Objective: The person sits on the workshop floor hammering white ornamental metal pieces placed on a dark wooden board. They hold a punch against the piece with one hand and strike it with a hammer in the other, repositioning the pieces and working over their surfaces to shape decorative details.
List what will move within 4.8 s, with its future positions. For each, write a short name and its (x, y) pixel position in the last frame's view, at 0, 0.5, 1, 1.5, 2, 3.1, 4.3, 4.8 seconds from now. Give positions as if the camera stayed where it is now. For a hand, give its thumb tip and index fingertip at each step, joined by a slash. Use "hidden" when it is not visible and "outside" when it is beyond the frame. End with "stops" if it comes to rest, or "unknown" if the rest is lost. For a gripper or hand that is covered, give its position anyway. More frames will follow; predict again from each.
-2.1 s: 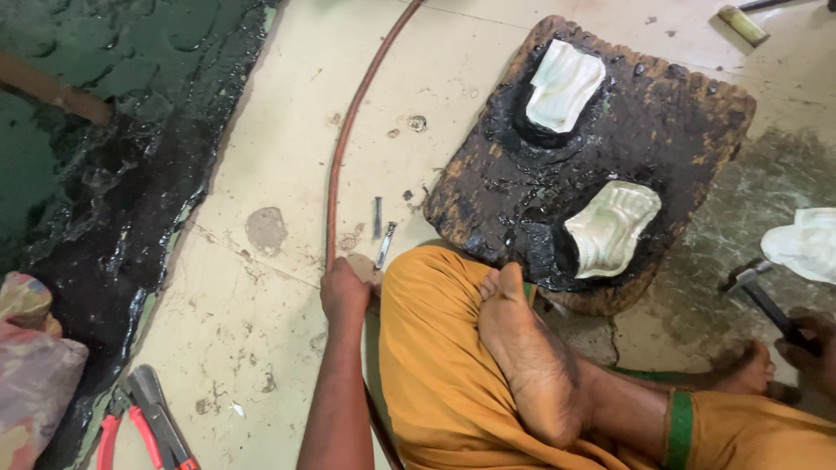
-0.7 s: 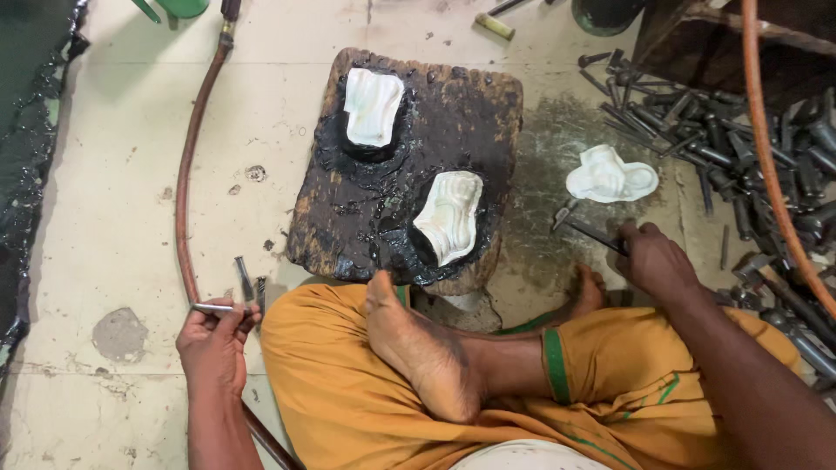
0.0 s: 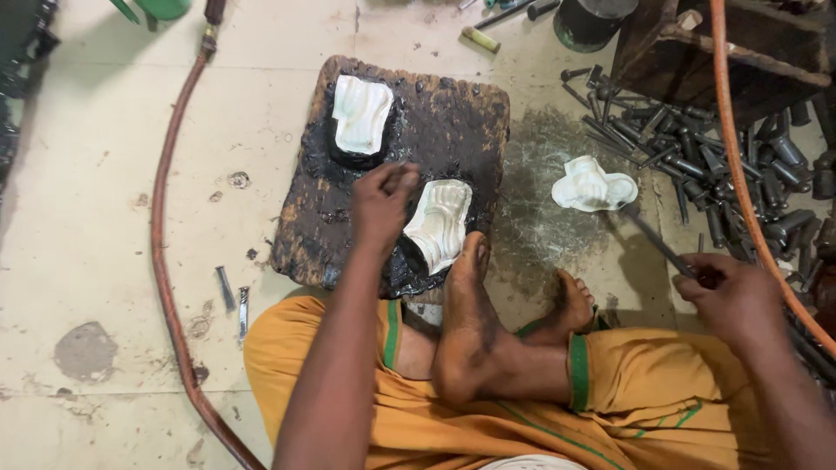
dark-handled metal hammer: (664, 248) (520, 167) (432, 122) (433, 113) (419, 89) (399, 67) (387, 59) (434, 45)
small steel punch: (398, 174) (407, 138) (398, 138) (395, 136) (397, 134) (392, 132) (390, 125) (392, 112)
left hand: (403, 178)/(403, 170) (423, 139)/(424, 134) (404, 138)/(407, 133) (400, 139)/(401, 134) (401, 134)/(402, 129) (391, 133)/(392, 123) (388, 126)/(388, 121) (388, 115)/(393, 109)
right hand: (680, 281)/(687, 257) (535, 207)/(536, 168) (451, 151)/(444, 121) (465, 150)/(460, 136) (448, 121)/(435, 96) (427, 91)/(414, 71) (413, 75)/(386, 53) (466, 75)/(451, 49)

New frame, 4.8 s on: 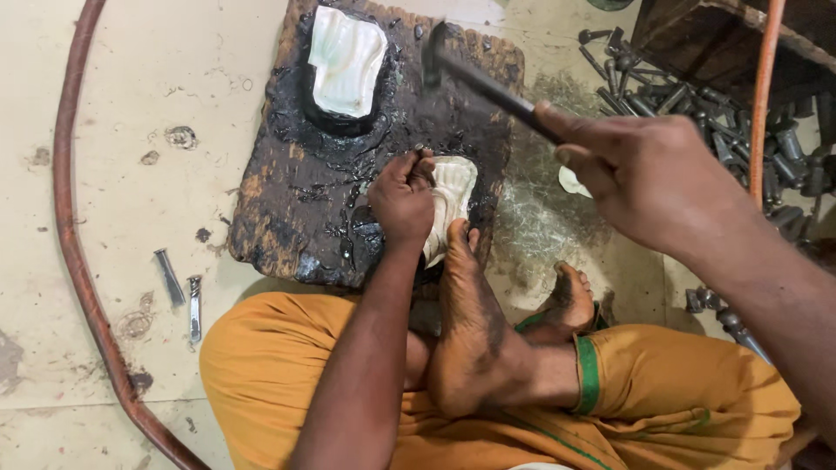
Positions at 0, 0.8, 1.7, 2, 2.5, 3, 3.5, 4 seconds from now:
dark-handled metal hammer: (525, 112) (509, 62) (539, 96) (535, 109) (553, 113) (526, 145) (513, 172) (520, 180)
small steel punch: (422, 159) (418, 142) (433, 133) (435, 131) (436, 130) (435, 132) (437, 137) (443, 143)
left hand: (417, 163)/(424, 155) (416, 150)/(424, 137) (429, 135)/(432, 126) (429, 132)/(435, 122) (421, 135)/(434, 122) (432, 135)/(438, 126) (435, 138)/(433, 136) (427, 142)/(436, 139)
right hand: (571, 166)/(550, 122) (550, 99)/(529, 65) (562, 139)/(555, 94) (571, 155)/(561, 127) (571, 163)/(568, 128) (556, 199)/(554, 156) (545, 228)/(540, 193) (549, 236)/(545, 197)

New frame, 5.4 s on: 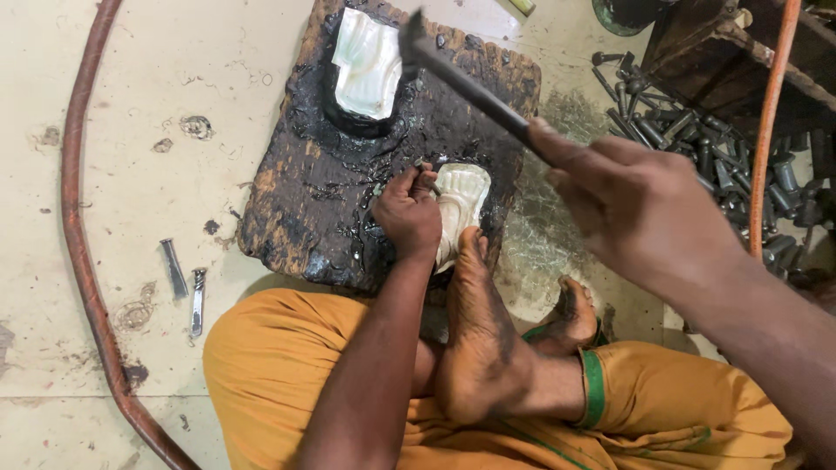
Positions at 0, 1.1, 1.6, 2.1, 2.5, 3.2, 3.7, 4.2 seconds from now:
dark-handled metal hammer: (512, 123) (606, 210) (561, 198) (585, 137) (569, 105) (718, 264) (605, 139) (542, 205)
small steel punch: (423, 174) (398, 156) hidden hidden hidden (244, 287) hidden hidden
dark wooden board with white metal pieces set in pitch: (392, 146) (392, 146) (431, 139) (448, 116) (447, 89) (512, 126) (475, 103) (399, 114)
left hand: (419, 173)/(424, 161) (385, 145)/(391, 156) (297, 163)/(285, 170) (337, 175)/(324, 172) (355, 190)/(342, 188) (279, 300)/(270, 280) (362, 200)/(349, 200) (282, 141)/(263, 140)
right hand: (549, 176)/(531, 136) (618, 258)/(612, 225) (540, 229)/(542, 217) (555, 164)/(559, 157) (554, 146)/(556, 140) (669, 302)/(673, 280) (586, 163)/(586, 147) (527, 234)/(527, 211)

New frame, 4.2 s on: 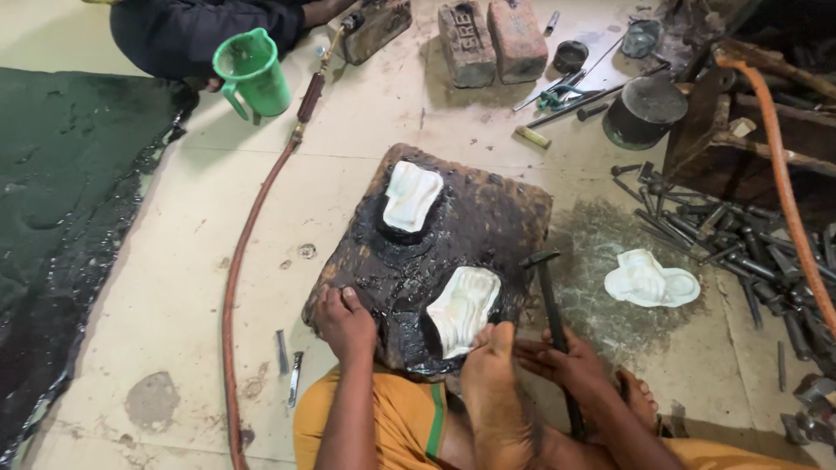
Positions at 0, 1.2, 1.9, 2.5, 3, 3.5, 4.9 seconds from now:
dark-handled metal hammer: (555, 326) (581, 336) (536, 343) (442, 286) (424, 268) (452, 262) (417, 279)
small steel punch: hidden (347, 300) (409, 291) (414, 287) (416, 288) (411, 290) (414, 302)
dark wooden board with white metal pieces set in pitch: (434, 258) (415, 254) stops
left hand: (351, 285)/(340, 284) (359, 296)/(355, 292) (422, 294)/(420, 286) (428, 288)/(422, 286) (427, 289)/(421, 285) (421, 289)/(398, 264) (427, 301)/(381, 267)
right hand: (544, 352)/(543, 332) (569, 378)/(560, 357) (540, 375)/(534, 334) (473, 320)/(441, 282) (449, 297)/(429, 275) (488, 285)/(465, 260) (436, 301)/(406, 280)

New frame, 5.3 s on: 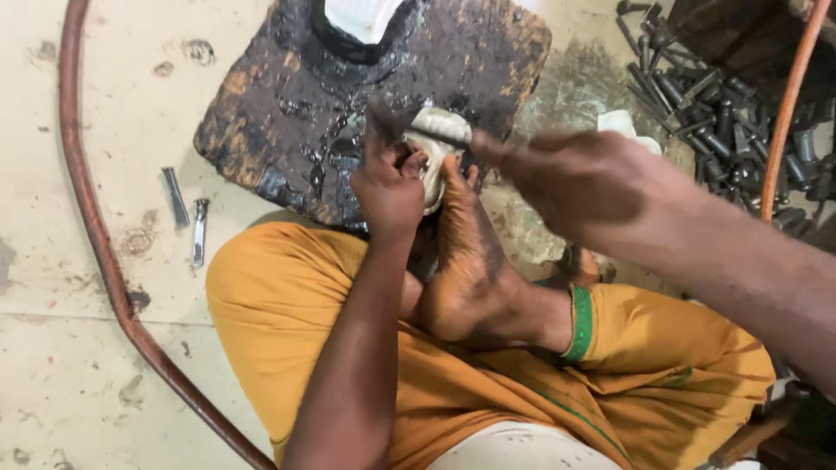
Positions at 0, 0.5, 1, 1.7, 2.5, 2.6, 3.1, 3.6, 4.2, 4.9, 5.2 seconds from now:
dark-handled metal hammer: (470, 146) (477, 121) (486, 133) (493, 138) (475, 137) (486, 144) (587, 213) (563, 202) (558, 199) stops
small steel punch: (406, 154) (406, 155) (404, 158) (411, 151) (407, 141) (404, 138) (304, 137) hidden hidden hidden hidden
left hand: (417, 154)/(369, 102) (413, 159)/(374, 107) (415, 161)/(366, 104) (425, 154)/(378, 104) (425, 143)/(371, 92) (418, 142)/(360, 91) (315, 116)/(287, 91) (426, 166)/(391, 122) (433, 166)/(395, 128) (361, 115)/(323, 86) (265, 97)/(219, 74)
right hand: (522, 177)/(478, 133) (519, 169)/(476, 124) (541, 182)/(504, 136) (533, 172)/(489, 118) (529, 182)/(480, 129) (546, 194)/(490, 138) (599, 221)/(587, 199) (572, 209)/(563, 196) (570, 213)/(561, 193) (569, 200)/(557, 186) (549, 218)/(545, 209)

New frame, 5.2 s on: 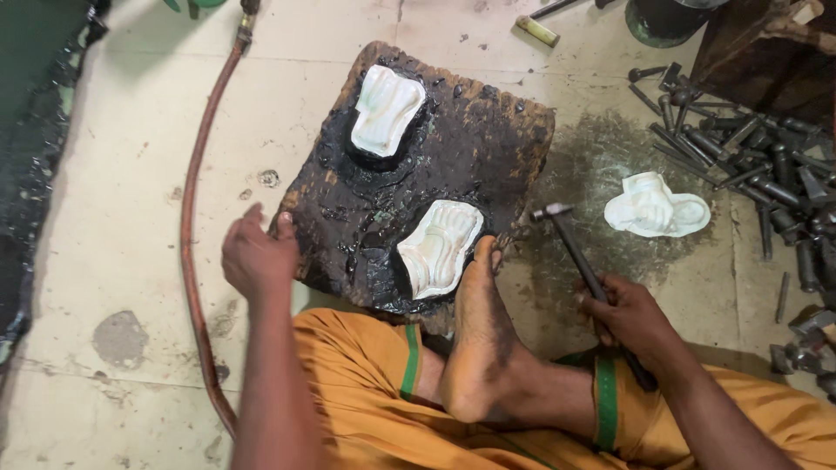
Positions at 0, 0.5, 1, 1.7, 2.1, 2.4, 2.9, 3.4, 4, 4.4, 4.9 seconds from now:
dark-handled metal hammer: (588, 277) (540, 234) (532, 207) (485, 175) (493, 137) (604, 234) (587, 319) (579, 344) (606, 338) (573, 259) (516, 207)
small steel punch: hidden hidden hidden hidden hidden hidden (212, 388) (313, 286) (412, 188) (431, 191) (438, 198)
dark wooden board with white metal pieces set in pitch: (415, 183) (407, 188) (402, 171) (368, 215) (365, 208) stops
left hand: (305, 220)/(272, 207) (303, 234)/(272, 207) (324, 257)/(300, 228) (429, 227)/(432, 227) (522, 217)/(537, 220) (530, 235)/(550, 236) (199, 373)/(193, 348) (320, 273)/(324, 265) (412, 191)/(413, 186) (443, 196)/(442, 189) (443, 198)/(442, 191)
right hand: (580, 300)/(577, 288) (521, 251)/(523, 233) (517, 230)/(533, 195) (501, 217)/(481, 182) (514, 182)/(495, 162) (575, 277)/(578, 246) (584, 376)/(613, 341) (580, 403)/(610, 349) (585, 368)/(587, 343) (580, 297)/(583, 251) (543, 266)/(533, 204)

